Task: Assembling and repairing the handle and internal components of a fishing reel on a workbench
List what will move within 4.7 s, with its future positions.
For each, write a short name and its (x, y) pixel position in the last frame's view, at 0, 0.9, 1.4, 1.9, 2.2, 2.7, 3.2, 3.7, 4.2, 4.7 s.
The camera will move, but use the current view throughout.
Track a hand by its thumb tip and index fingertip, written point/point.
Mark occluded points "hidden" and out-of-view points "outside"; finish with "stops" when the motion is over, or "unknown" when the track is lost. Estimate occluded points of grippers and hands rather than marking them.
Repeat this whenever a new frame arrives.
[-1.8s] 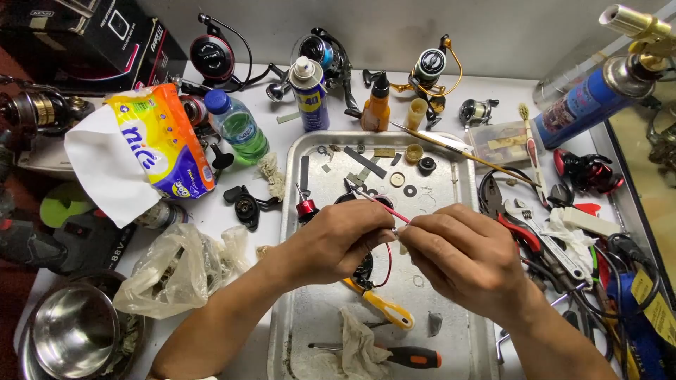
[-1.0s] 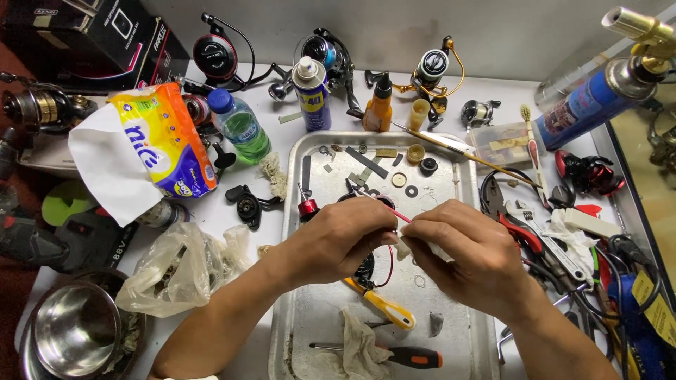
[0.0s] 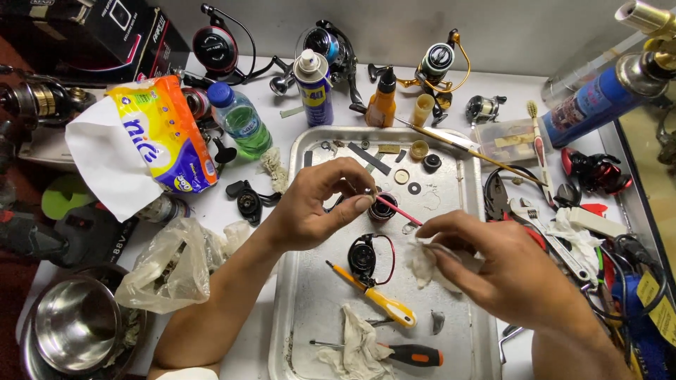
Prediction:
small crumpled white tissue: (425, 263) (298, 290) stops
small metal roller ring: (372, 194) (381, 215) (406, 233) (408, 231) (406, 227) (406, 225) (406, 227) (405, 230) (408, 223) (408, 218)
left hand: (367, 201)/(372, 192) (376, 224)/(386, 215) (395, 238)/(406, 228) (395, 232)/(404, 230) (396, 232)/(406, 222) (394, 230)/(397, 223) (394, 229)/(398, 227) (399, 234)/(407, 223) (402, 227)/(407, 217) (403, 216)/(408, 210)
right hand: (429, 259)/(419, 242) (413, 244)/(411, 218) (407, 243)/(406, 222) (413, 244)/(412, 226) (415, 238)/(407, 218) (413, 237)/(406, 217) (412, 238)/(405, 220) (410, 237)/(408, 222) (411, 231)/(408, 219) (416, 217)/(408, 211)

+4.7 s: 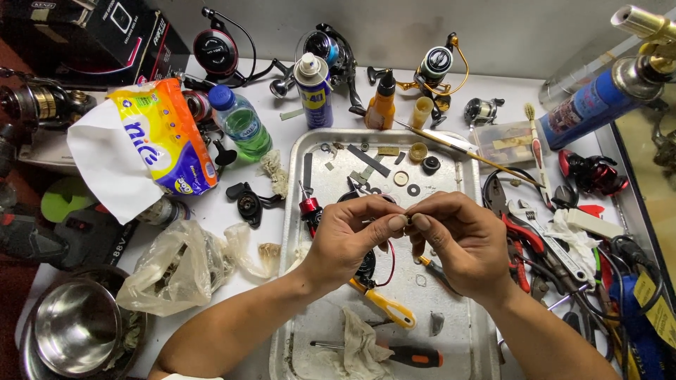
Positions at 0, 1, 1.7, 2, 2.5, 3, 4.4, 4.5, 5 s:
left hand: (404, 219)/(409, 213) (396, 216)/(405, 215) (376, 203)/(379, 219) (364, 202)/(356, 220) (356, 226)/(355, 216) (367, 287)/(372, 246) (369, 298)/(368, 229) (367, 298)/(361, 233) (367, 280)/(355, 233)
right hand: (417, 220)/(409, 214) (409, 226)/(400, 211) (420, 224)/(426, 208) (430, 232)/(426, 225) (415, 255)/(411, 243) (404, 267)/(404, 256) (403, 274)/(367, 262) (392, 278)/(381, 249) (370, 291)/(380, 260)

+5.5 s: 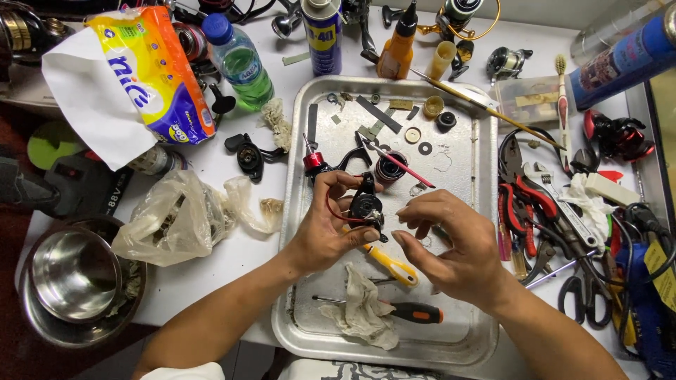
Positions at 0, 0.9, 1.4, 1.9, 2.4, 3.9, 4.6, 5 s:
pink-handled brush: (398, 163) (398, 163) (398, 163) (398, 163) (398, 163) (390, 156) (448, 125) (499, 88)
black reel rotor with red bail wire: (364, 208) (361, 205) (358, 209) (352, 215) (352, 218) (340, 207) (325, 194) (340, 190)
small metal roller ring: hidden (401, 215) (404, 216) (397, 214) (388, 211) (374, 196) (360, 181) (375, 182)
left hand: (378, 236)/(357, 184) (357, 218)/(354, 184) (347, 198)/(353, 179) (339, 193)/(357, 184) (334, 189)/(360, 184) (323, 195)/(346, 174) (307, 183)/(329, 167) (326, 171)/(343, 162)
right hand: (395, 234)/(399, 213) (427, 194)/(433, 181) (410, 226)/(409, 214) (403, 227)/(405, 220) (394, 213)/(393, 209) (398, 165)/(404, 156) (467, 156)/(455, 146) (491, 92)/(489, 90)

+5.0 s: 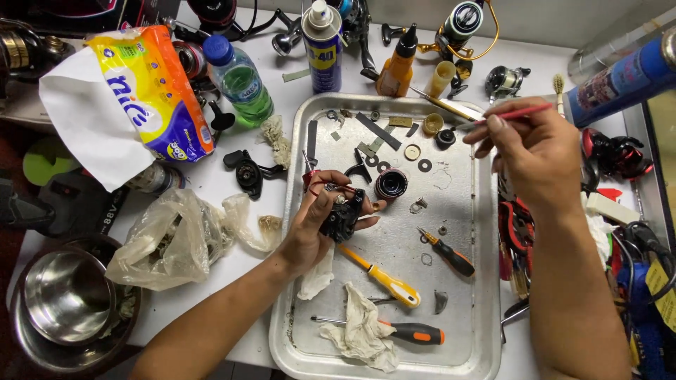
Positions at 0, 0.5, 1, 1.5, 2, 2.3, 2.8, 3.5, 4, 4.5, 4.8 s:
pink-handled brush: (501, 117) (457, 106) (455, 106) (455, 105) (460, 102) (457, 170) (418, 210) (420, 209) (432, 190) (435, 189) (439, 196)
black reel rotor with red bail wire: (341, 216) (342, 218) (340, 220) (341, 222) (340, 221) (341, 223) (341, 226) (342, 226) (337, 223) (334, 224) (331, 225)
left hand: (327, 196)/(343, 185) (325, 205)/(343, 184) (322, 209)/(342, 187) (327, 211)/(343, 190) (324, 213)/(342, 190) (330, 218)/(344, 192) (320, 217)/(342, 193) (322, 219)/(342, 192) (305, 218)/(337, 187) (293, 227)/(336, 190) (288, 226)/(336, 190)
right hand: (491, 117)/(489, 115) (450, 111)/(447, 105) (447, 112)/(442, 105) (450, 110)/(445, 103) (454, 104)/(452, 100) (445, 179)/(437, 175) (410, 212)/(403, 210) (413, 210)/(405, 208) (428, 192)/(419, 191) (433, 190)/(424, 190) (429, 201)/(424, 197)

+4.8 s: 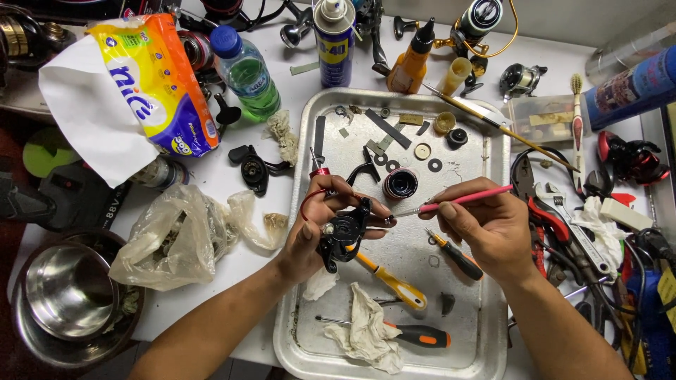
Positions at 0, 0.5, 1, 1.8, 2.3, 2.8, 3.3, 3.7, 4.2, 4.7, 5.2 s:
pink-handled brush: (454, 202) (454, 209) (449, 218) (452, 214) (447, 201) (438, 202) (448, 200) (443, 207) (441, 222) (443, 239) (447, 253)
black reel rotor with red bail wire: (342, 229) (340, 228) (337, 227) (344, 235) (348, 237) (343, 229) (358, 241) (369, 248) (371, 253) (368, 259) (369, 260)
left hand: (299, 230)/(347, 191) (295, 229)/(342, 190) (288, 222)/(341, 187) (301, 235)/(352, 194) (306, 239)/(355, 195) (299, 232)/(351, 180) (335, 202)/(366, 204) (366, 221)/(377, 214) (380, 227)/(384, 232) (375, 229)/(384, 231) (373, 232)/(385, 234)
right hand: (443, 206)/(438, 201) (436, 214)/(436, 206) (437, 224)/(435, 216) (440, 217)/(440, 213) (441, 195)/(434, 203) (448, 192)/(435, 201) (459, 195)/(444, 199) (446, 202)/(436, 205) (428, 226)/(427, 222) (424, 237)/(421, 231) (428, 252)/(429, 246)

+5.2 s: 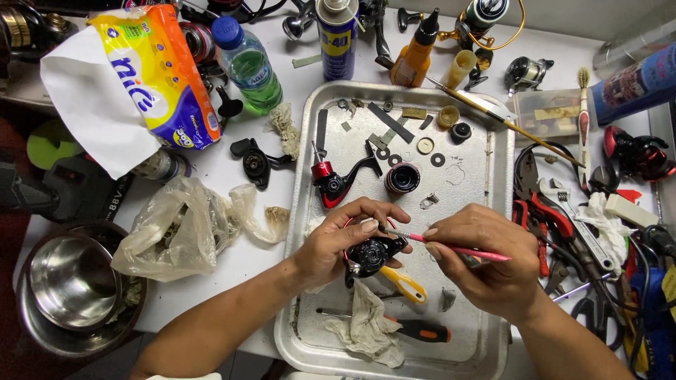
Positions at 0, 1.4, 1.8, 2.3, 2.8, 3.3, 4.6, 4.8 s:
pink-handled brush: (448, 246) (442, 263) (446, 264) (472, 266) (420, 231) (429, 227) (452, 228) (452, 227)
black reel rotor with red bail wire: (370, 253) (370, 260) (370, 260) (369, 250) (380, 223) (388, 221) (402, 268) (401, 270)
left hand: (373, 225)/(386, 227) (377, 232)/(391, 242) (379, 231)/(389, 241) (376, 219)/(393, 223) (373, 192)/(384, 194) (378, 191)/(392, 189) (412, 237)/(434, 242) (410, 237)/(430, 240)
right hand: (428, 245)/(429, 239) (422, 259)/(427, 247) (426, 259)/(431, 252) (453, 259)/(450, 248) (386, 255)/(395, 238) (396, 250)/(404, 237) (439, 247)/(423, 229) (439, 250)/(423, 232)

